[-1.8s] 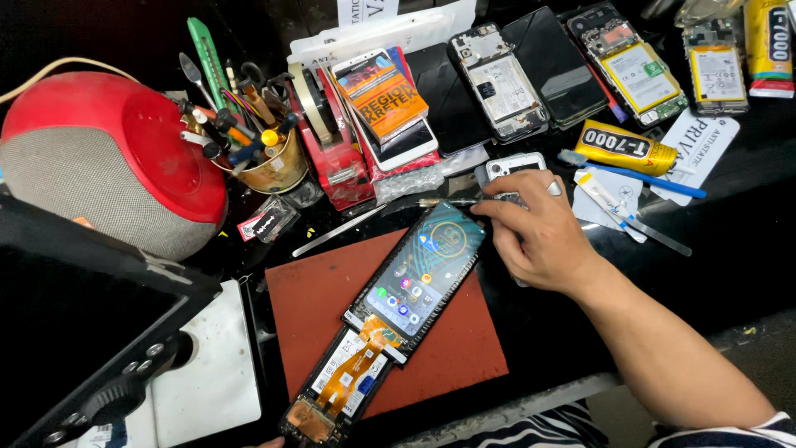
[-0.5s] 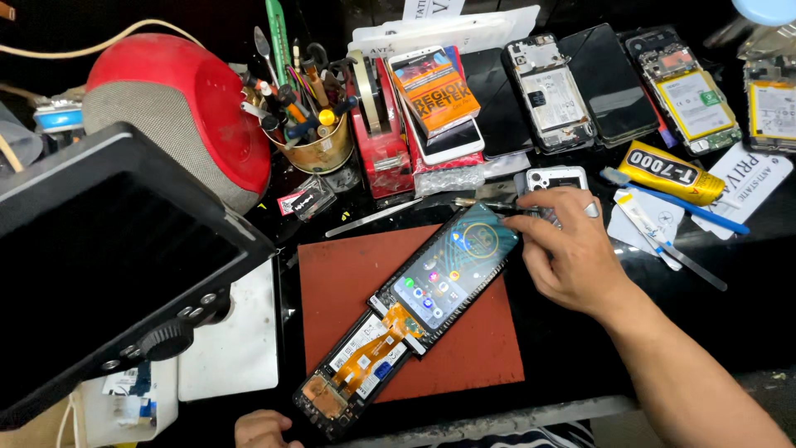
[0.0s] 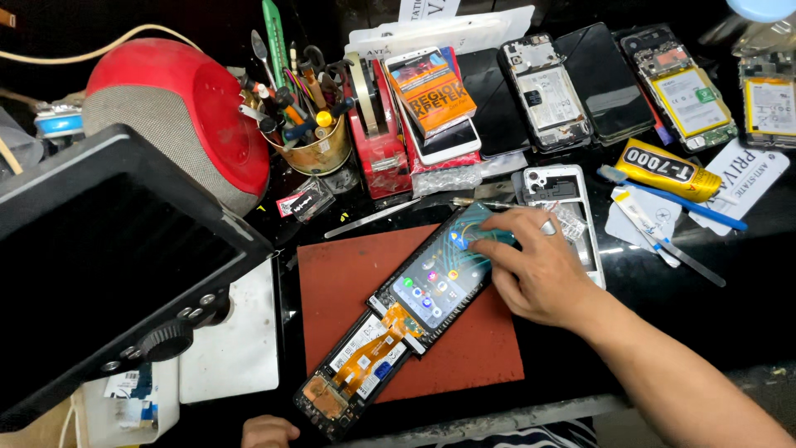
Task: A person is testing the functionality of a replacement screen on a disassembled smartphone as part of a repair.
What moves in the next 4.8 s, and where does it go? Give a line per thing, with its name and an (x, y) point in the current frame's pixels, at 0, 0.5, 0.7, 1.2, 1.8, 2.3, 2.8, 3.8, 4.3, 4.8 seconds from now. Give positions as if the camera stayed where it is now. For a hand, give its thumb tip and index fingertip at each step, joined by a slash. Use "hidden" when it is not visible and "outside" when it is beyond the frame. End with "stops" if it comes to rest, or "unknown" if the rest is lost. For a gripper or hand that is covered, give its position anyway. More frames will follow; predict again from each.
left hand: (286, 444)/outside (286, 444)/(289, 446) (299, 441)/outside (301, 435)/outside (292, 426)/outside (299, 425)/outside (300, 429)/outside (299, 425)/outside (299, 434)/outside (303, 437)/outside
right hand: (500, 255)/(474, 246) (460, 283)/(434, 267) (450, 303)/(420, 276) (444, 308)/(417, 272) (512, 253)/(491, 218) (493, 277)/(469, 247) (458, 304)/(429, 276) (497, 292)/(464, 283) (559, 244)/(528, 226) (552, 241)/(519, 223)

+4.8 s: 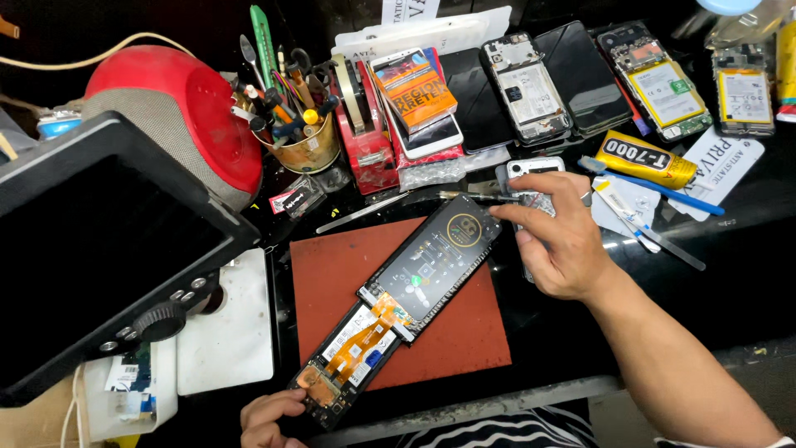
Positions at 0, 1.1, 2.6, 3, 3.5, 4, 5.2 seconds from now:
left hand: (295, 426)/outside (293, 417)/(298, 411) (293, 429)/outside (285, 430)/outside (279, 428)/(275, 443) (281, 417)/(258, 430) (283, 409)/(271, 417)
right hand: (526, 227)/(495, 211) (528, 227)/(497, 211) (512, 244)/(479, 227) (514, 243)/(481, 225) (471, 288)/(436, 272) (444, 318)/(407, 299) (483, 257)/(456, 240)

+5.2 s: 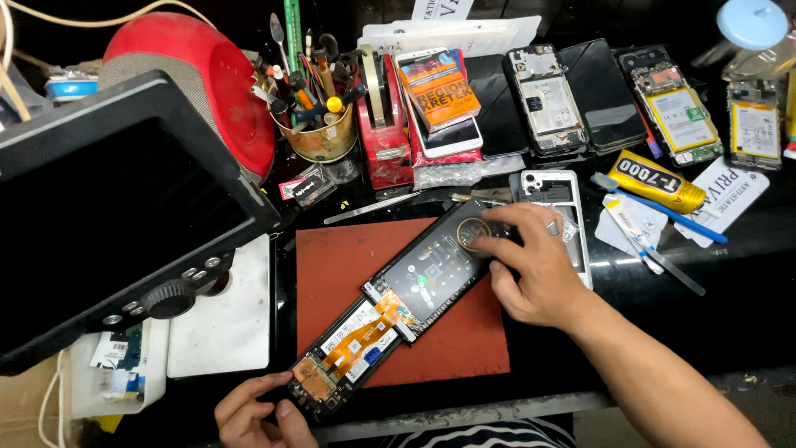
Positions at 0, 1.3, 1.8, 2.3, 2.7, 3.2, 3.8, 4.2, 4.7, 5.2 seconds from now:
left hand: (282, 400)/(269, 407) (282, 398)/(274, 407) (284, 397)/(273, 405) (281, 412)/(284, 428) (281, 415)/outside (284, 403)/(275, 430) (284, 400)/(271, 413) (284, 401)/(273, 409) (281, 405)/(277, 409) (283, 400)/(280, 416)
right hand: (499, 263)/(473, 244) (478, 282)/(443, 266) (466, 289)/(426, 265) (497, 283)/(458, 277) (543, 244)/(510, 228) (512, 271)/(476, 258) (466, 330)/(420, 315) (466, 330)/(422, 315) (491, 283)/(455, 264) (530, 233)/(512, 208)

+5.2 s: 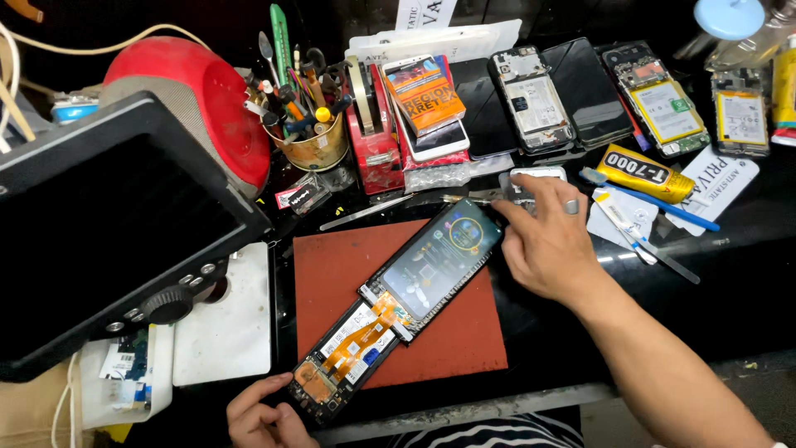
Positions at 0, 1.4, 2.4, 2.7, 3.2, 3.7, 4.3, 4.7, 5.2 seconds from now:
left hand: (282, 403)/(280, 418) (288, 406)/(277, 441) (282, 423)/(273, 440) (285, 433)/(276, 433) (293, 437)/(285, 445) (297, 418)/outside (281, 432)/(277, 446) (283, 427)/outside (284, 435)/(281, 446)
right hand: (516, 229)/(497, 205) (477, 262)/(457, 242) (456, 315)/(434, 296) (477, 289)/(460, 263) (499, 261)/(484, 240) (493, 253)/(483, 231) (481, 258)/(472, 237) (458, 286)/(450, 258) (485, 261)/(473, 241)

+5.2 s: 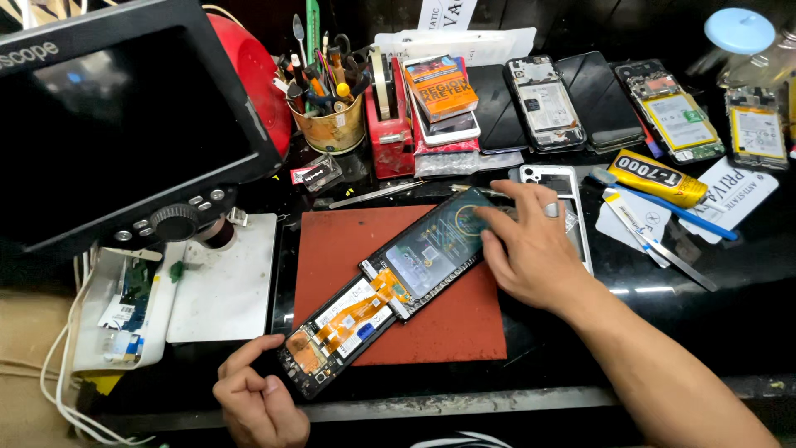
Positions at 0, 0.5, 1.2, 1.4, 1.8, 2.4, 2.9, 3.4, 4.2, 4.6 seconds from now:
left hand: (267, 380)/(262, 391) (275, 363)/(259, 393) (273, 396)/(270, 410) (272, 399)/(272, 411) (270, 394)/(270, 404) (274, 387)/(258, 392) (261, 398)/(262, 405) (270, 382)/(269, 406) (233, 406)/(238, 410) (253, 380)/(245, 387)
right hand: (488, 234)/(477, 214) (478, 249)/(461, 223) (485, 234)/(482, 210) (496, 227)/(492, 204) (494, 227)/(490, 207) (462, 268)/(447, 241) (481, 239)/(472, 216) (490, 233)/(484, 209) (300, 185)/(291, 179) (290, 182)/(289, 166)

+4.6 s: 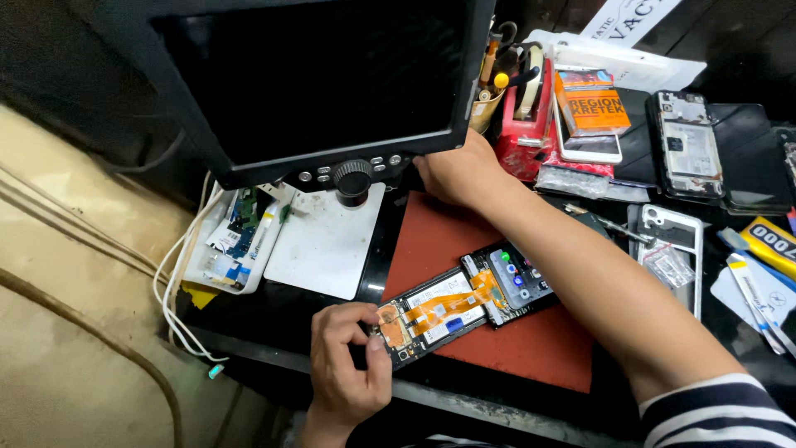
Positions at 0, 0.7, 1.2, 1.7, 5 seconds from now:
small clear plastic blade box with red and black label: hidden hidden (422, 160) (423, 159) (469, 166)
left hand: (373, 339)/(366, 343) (371, 335)/(368, 328) (377, 330)/(376, 318) (376, 330)/(374, 318) unknown
right hand: (416, 154)/(418, 138) (447, 160)/(425, 149) (423, 133)/(428, 136) (440, 134)/(439, 138) (601, 277)/(579, 268)

